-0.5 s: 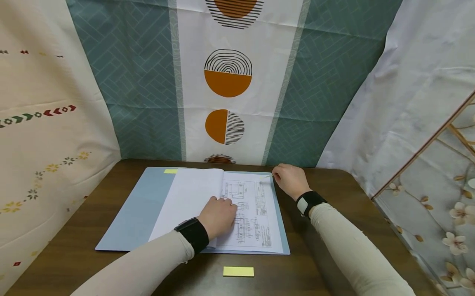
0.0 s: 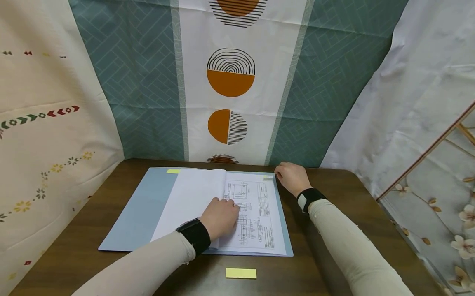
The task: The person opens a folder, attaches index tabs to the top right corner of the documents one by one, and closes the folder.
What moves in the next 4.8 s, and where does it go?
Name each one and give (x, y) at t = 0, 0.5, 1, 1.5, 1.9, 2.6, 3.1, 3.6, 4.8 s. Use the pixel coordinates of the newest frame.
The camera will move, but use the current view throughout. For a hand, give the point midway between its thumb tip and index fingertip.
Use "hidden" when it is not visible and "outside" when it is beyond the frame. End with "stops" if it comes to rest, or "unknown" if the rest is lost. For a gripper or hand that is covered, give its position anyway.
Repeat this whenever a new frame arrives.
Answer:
left hand: (233, 216) (233, 216) (232, 216) (233, 215) (233, 216) (233, 216) (249, 203) (268, 193) (267, 187)

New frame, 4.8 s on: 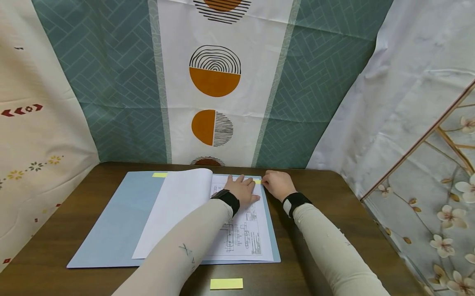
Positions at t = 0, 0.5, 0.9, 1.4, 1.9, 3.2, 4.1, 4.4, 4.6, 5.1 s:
left hand: (254, 190) (253, 190) (254, 189) (255, 190) (254, 190) (243, 211) (231, 233) (231, 244) (231, 249) (235, 258)
right hand: (261, 183) (261, 183) (261, 183) (261, 183) (261, 183) (261, 184) (266, 203) (268, 217) (269, 226) (272, 246)

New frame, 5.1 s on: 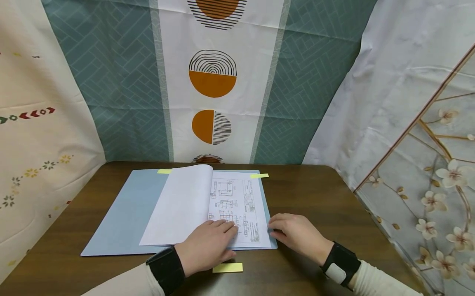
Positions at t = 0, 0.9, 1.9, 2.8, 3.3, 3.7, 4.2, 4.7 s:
yellow index tab: (260, 176) (260, 176) (260, 176) (260, 176) (260, 176) (260, 176) (260, 174) (223, 143)
technical drawing page: (237, 206) (237, 206) (237, 206) (236, 205) (238, 203) (239, 202) (238, 198) (222, 186)
left hand: (234, 244) (234, 246) (236, 246) (234, 238) (239, 231) (238, 233) (229, 225) (202, 218)

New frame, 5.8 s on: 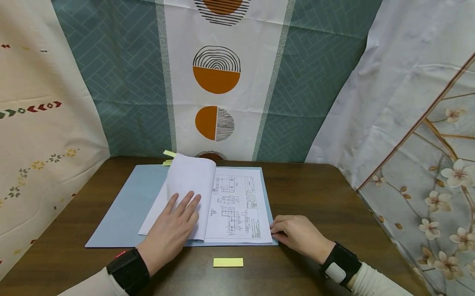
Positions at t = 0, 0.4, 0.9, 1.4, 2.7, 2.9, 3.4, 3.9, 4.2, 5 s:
yellow index tab: (170, 154) (165, 166) stops
technical drawing page: (190, 187) (183, 196) (184, 194) (180, 196) stops
left hand: (186, 224) (197, 223) (204, 219) (210, 218) (224, 234) (226, 242) (227, 260) (225, 269) (223, 268) (220, 265)

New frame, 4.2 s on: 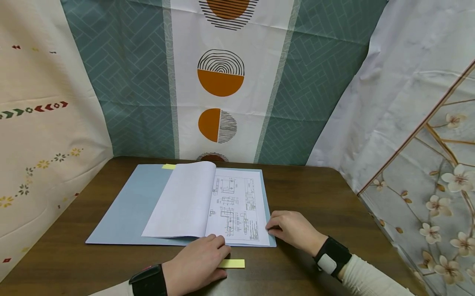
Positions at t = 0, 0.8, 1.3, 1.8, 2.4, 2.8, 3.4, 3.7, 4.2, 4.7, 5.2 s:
pad of yellow index tabs: (232, 263) (233, 263) (233, 263) (236, 256) (238, 243) (238, 230) (240, 217) (240, 216) (239, 216) (240, 217) (242, 220)
left hand: (225, 269) (222, 266) (223, 264) (227, 259) (230, 246) (231, 232) (233, 221) (234, 219) (234, 220) stops

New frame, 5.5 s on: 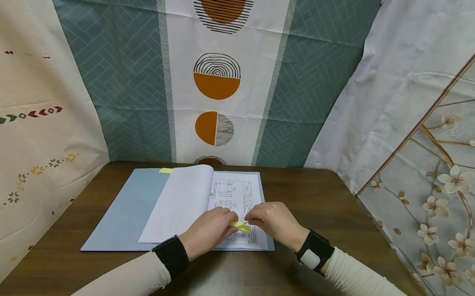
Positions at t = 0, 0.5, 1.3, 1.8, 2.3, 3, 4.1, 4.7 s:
pad of yellow index tabs: (240, 226) (240, 227) (241, 229) (240, 230) (241, 230) (240, 234) (235, 241) (236, 263)
left hand: (234, 229) (234, 229) (233, 229) (233, 231) (233, 231) (234, 233) (228, 244) (228, 266)
right hand: (245, 223) (244, 224) (242, 224) (241, 223) (241, 223) (242, 217) (251, 213) (250, 212)

